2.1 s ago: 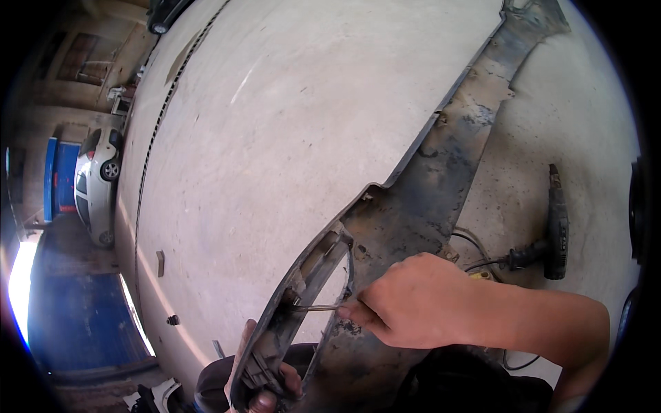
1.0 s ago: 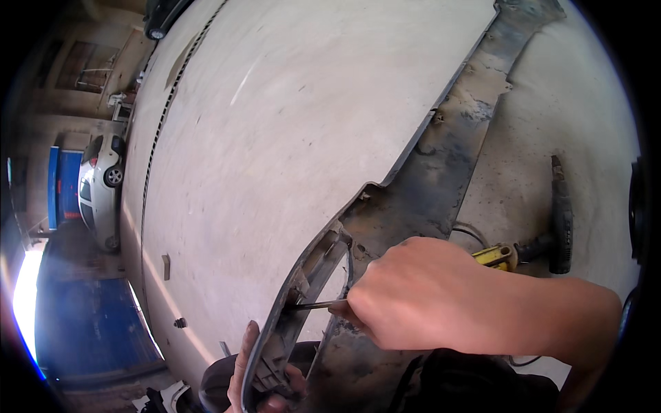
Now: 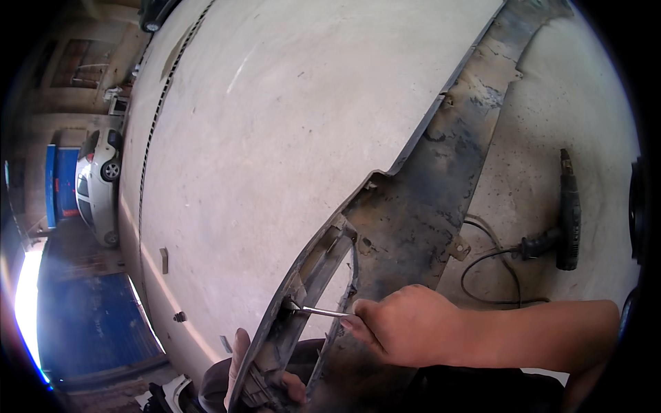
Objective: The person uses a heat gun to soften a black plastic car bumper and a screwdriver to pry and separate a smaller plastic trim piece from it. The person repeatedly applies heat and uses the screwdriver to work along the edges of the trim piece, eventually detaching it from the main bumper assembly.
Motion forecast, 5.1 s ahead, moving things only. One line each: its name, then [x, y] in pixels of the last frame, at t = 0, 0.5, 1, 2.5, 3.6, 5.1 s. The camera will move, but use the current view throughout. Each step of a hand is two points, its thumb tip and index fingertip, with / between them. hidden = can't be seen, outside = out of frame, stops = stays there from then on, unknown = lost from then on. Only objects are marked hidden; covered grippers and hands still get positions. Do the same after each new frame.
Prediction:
black plastic car bumper: [403, 222] [403, 222] [403, 224] [406, 223] [400, 239] [402, 227]
large screwdriver with yellow and black handle: [372, 321] [382, 321] [374, 319] [375, 322] [489, 201] [395, 276]
left hand: outside/[289, 386] outside/[288, 388] outside/[288, 385] outside/[289, 384] [218, 389]/[262, 353] [231, 395]/[261, 359]
right hand: [346, 323]/[375, 326] [351, 326]/[375, 330] [337, 314]/[363, 331] [339, 317]/[360, 326] [463, 184]/[473, 215] [366, 293]/[369, 285]

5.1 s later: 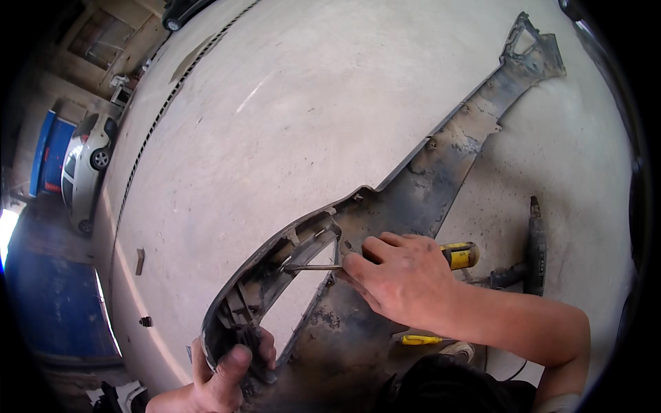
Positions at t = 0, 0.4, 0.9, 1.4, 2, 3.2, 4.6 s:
black plastic car bumper: [393, 217] [391, 218] [385, 215] [351, 297] [296, 265] [318, 306] [534, 374]
large screwdriver with yellow and black handle: [382, 263] [382, 267] [383, 259] [364, 242] [375, 354] hidden hidden
left hand: [237, 353]/[259, 333] [241, 355]/[264, 340] [222, 373]/[262, 340] [216, 366]/[268, 288] [236, 376]/[257, 283] [304, 308]/[294, 243] [400, 302]/[432, 232]
right hand: [358, 277]/[361, 270] [359, 283]/[360, 274] [361, 269]/[373, 264] [334, 246]/[326, 213] [300, 355]/[330, 342] outside unknown

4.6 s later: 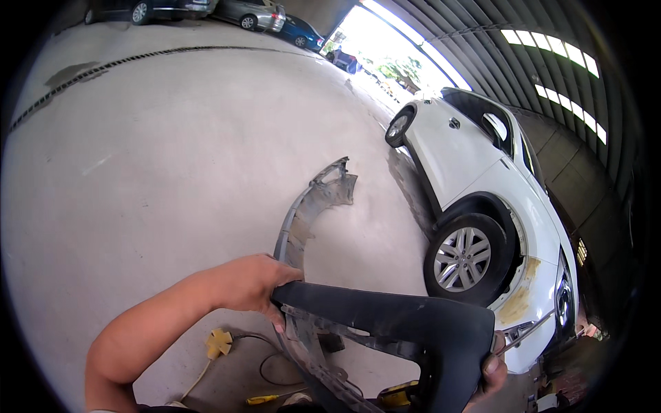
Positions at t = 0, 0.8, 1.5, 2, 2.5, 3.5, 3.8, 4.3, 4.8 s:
black plastic car bumper: [356, 310] [347, 309] [241, 320] [247, 333] [275, 357] [288, 353] [284, 352] stops
large screwdriver with yellow and black handle: [485, 361] [478, 317] [309, 287] [312, 317] [346, 318] [347, 330] stops
left hand: [283, 328]/[290, 293] [189, 388]/[155, 294] [230, 411]/[153, 380] [246, 395]/[191, 353] outside/[209, 382] [316, 380]/[250, 374] [314, 389]/[245, 376] [305, 394]/[249, 373] [296, 393]/[244, 368]
right hand: [505, 355]/[488, 331] [476, 308]/[452, 287] [308, 289]/[282, 297] [304, 313]/[287, 327] [341, 303]/[323, 316] [325, 350]/[342, 344] [322, 349]/[343, 344] [321, 348]/[339, 343] [319, 347]/[328, 343]

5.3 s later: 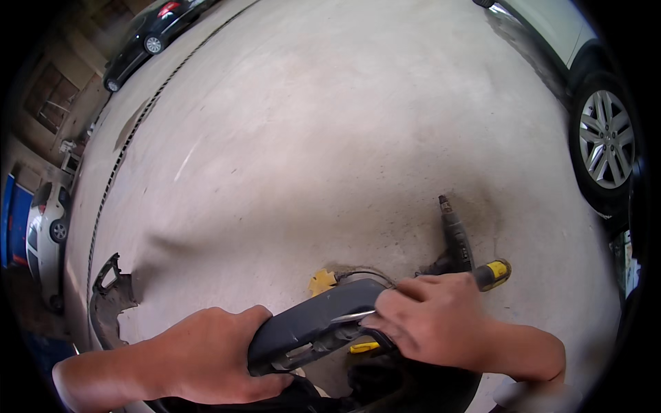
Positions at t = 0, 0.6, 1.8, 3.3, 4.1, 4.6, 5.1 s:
black plastic car bumper: [305, 322] [307, 326] [309, 318] [315, 309] [329, 308] stops
large screwdriver with yellow and black handle: [423, 296] [477, 249] [416, 313] [410, 300] [428, 307] [417, 306] [419, 303]
left hand: [290, 379]/[252, 341] [304, 393]/[264, 347] [335, 362]/[272, 315] [327, 329]/[265, 339] [319, 310]/[283, 334] [320, 331]/[277, 338] [344, 334]/[282, 333]
right hand: [379, 310]/[399, 309] [470, 224]/[465, 253] [400, 325]/[427, 312] [390, 311]/[422, 304] [406, 317]/[439, 309] [398, 318]/[435, 308] [401, 316]/[436, 306]

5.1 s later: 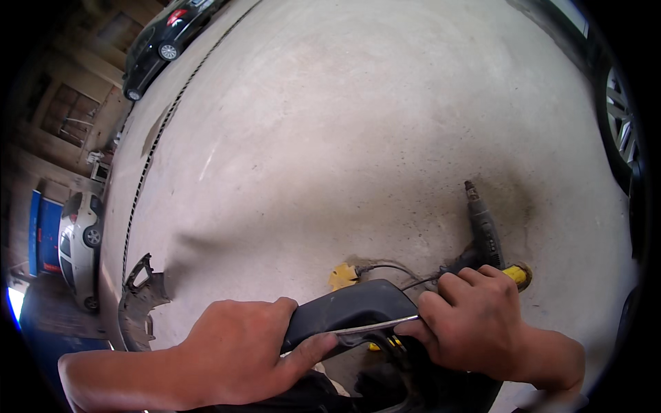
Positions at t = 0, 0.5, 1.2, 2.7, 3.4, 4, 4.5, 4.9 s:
black plastic car bumper: [322, 313] [319, 308] [325, 312] [319, 306] [335, 309] [332, 307] [337, 307] [324, 306]
large screwdriver with yellow and black handle: [426, 313] [426, 312] [431, 314] [425, 309] [442, 318] stops
left hand: [333, 341]/[280, 332] [325, 330]/[271, 331] [309, 319]/[285, 330] [332, 320]/[280, 329] [323, 307]/[300, 328] [347, 329]/[295, 324] [351, 323]/[286, 336] [332, 330]/[284, 323]
right hand: [402, 326]/[445, 317] [399, 325]/[436, 318] [410, 327]/[450, 319] [407, 318]/[441, 317] [421, 329]/[461, 322] [417, 324]/[455, 320] [414, 326]/[455, 324] [420, 320]/[449, 302]

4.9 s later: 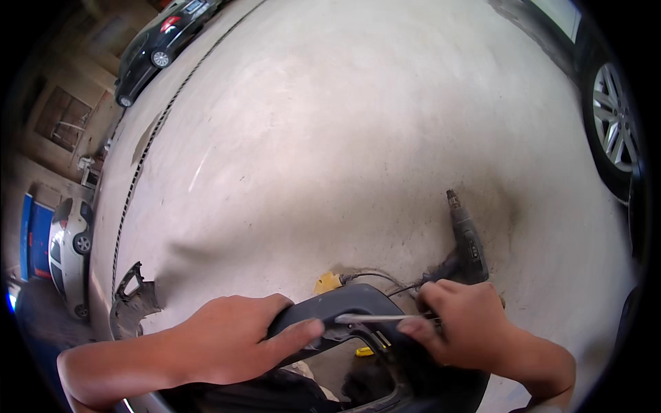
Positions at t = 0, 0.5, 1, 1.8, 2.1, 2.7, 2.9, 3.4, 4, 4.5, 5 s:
black plastic car bumper: [308, 310] [277, 325] [215, 353] [314, 313] [323, 315] [318, 301] [310, 306] [301, 306] [306, 320] [315, 281] [346, 293]
large screwdriver with yellow and black handle: [423, 318] [419, 308] [313, 81] [376, 216] [380, 233] [374, 251] [365, 253] [358, 245] [363, 244] [402, 264] [447, 282]
left hand: [315, 332]/[271, 327] [176, 382]/[173, 359] [94, 310]/[102, 306] [321, 371]/[297, 364] [333, 365]/[315, 351] [341, 316]/[307, 284] [332, 324]/[299, 289] [322, 328]/[293, 289] [278, 303]/[309, 298] [337, 328]/[351, 324] [351, 351]/[356, 340]
right hand: [398, 322]/[428, 306] [377, 336]/[397, 320] [255, 133]/[319, 132] [339, 238]/[364, 204] [345, 255]/[373, 220] [341, 277]/[367, 235] [335, 276]/[362, 238] [321, 275]/[353, 226] [331, 270]/[360, 223] [384, 267]/[382, 253] [436, 320]/[433, 310]

